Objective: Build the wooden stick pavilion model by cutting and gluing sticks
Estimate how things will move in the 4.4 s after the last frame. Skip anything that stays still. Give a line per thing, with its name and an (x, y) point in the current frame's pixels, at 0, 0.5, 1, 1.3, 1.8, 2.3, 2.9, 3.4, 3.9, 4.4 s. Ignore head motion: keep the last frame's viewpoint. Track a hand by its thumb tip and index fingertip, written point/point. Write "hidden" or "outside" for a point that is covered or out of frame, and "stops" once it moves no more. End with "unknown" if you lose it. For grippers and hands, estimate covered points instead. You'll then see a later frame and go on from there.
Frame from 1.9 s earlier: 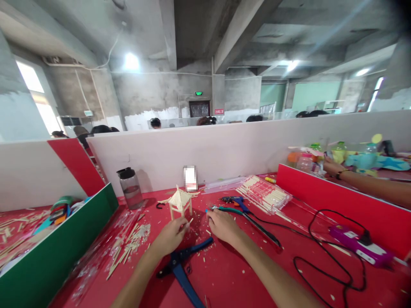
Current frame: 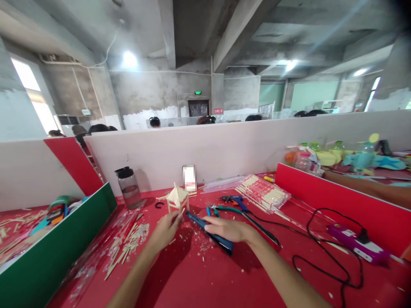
dark blue cutting shears: (207, 228) (203, 227) (205, 224) (204, 223) (201, 225) (198, 225) (197, 224) (197, 225) (195, 224) (192, 225)
left hand: (183, 215)/(182, 225) (183, 215)/(183, 225) (183, 217)/(180, 225) (183, 222)/(182, 213) (183, 225)/(184, 217) (180, 224)/(183, 213) (180, 224)/(183, 214) (179, 223)/(182, 213) (179, 222)/(183, 212) (177, 225)/(181, 221)
right hand: (205, 227)/(199, 226) (202, 226)/(193, 223) (205, 221)/(195, 221) (208, 222)/(198, 222) (206, 223)/(198, 225) (200, 225)/(209, 235) (200, 227)/(209, 235) (198, 227)/(206, 232) (198, 224)/(205, 228) (196, 221)/(206, 233)

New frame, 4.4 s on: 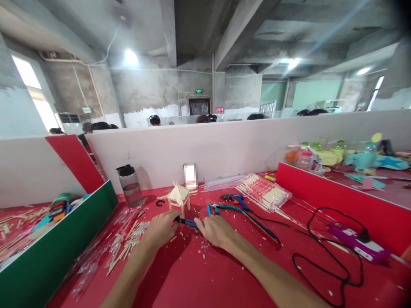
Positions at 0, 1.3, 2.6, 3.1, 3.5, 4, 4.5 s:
dark blue cutting shears: (193, 223) (194, 226) (203, 226) (206, 221) (201, 232) (202, 246) (199, 250)
left hand: (177, 223)/(181, 219) (180, 226)/(186, 219) (180, 226)/(184, 219) (183, 236)/(187, 239) (185, 240)/(185, 242) (177, 226)/(179, 228) (190, 224)/(188, 227)
right hand: (196, 219)/(207, 231) (200, 222)/(208, 232) (208, 220)/(217, 230) (211, 223)/(218, 223) (204, 237)/(208, 225) (200, 251)/(205, 231) (196, 231)/(192, 226)

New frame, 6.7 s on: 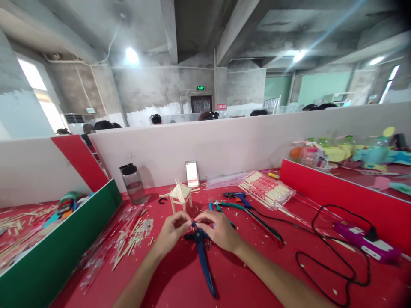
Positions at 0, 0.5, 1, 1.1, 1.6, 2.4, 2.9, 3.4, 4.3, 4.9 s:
short wooden stick: (193, 222) (194, 222) (196, 219) (197, 217) (196, 211) (186, 206) stops
left hand: (191, 222)/(188, 225) (175, 211)/(173, 203) (176, 213)/(177, 211) (175, 213)/(177, 212) (175, 214)/(176, 214) (177, 216)/(177, 216) (177, 216)/(177, 217) (178, 217)/(178, 215) stops
right hand: (198, 224)/(195, 223) (197, 222)/(195, 225) (198, 221)/(196, 223) (199, 219)/(197, 221) (198, 212)/(197, 213) (187, 208)/(187, 209) stops

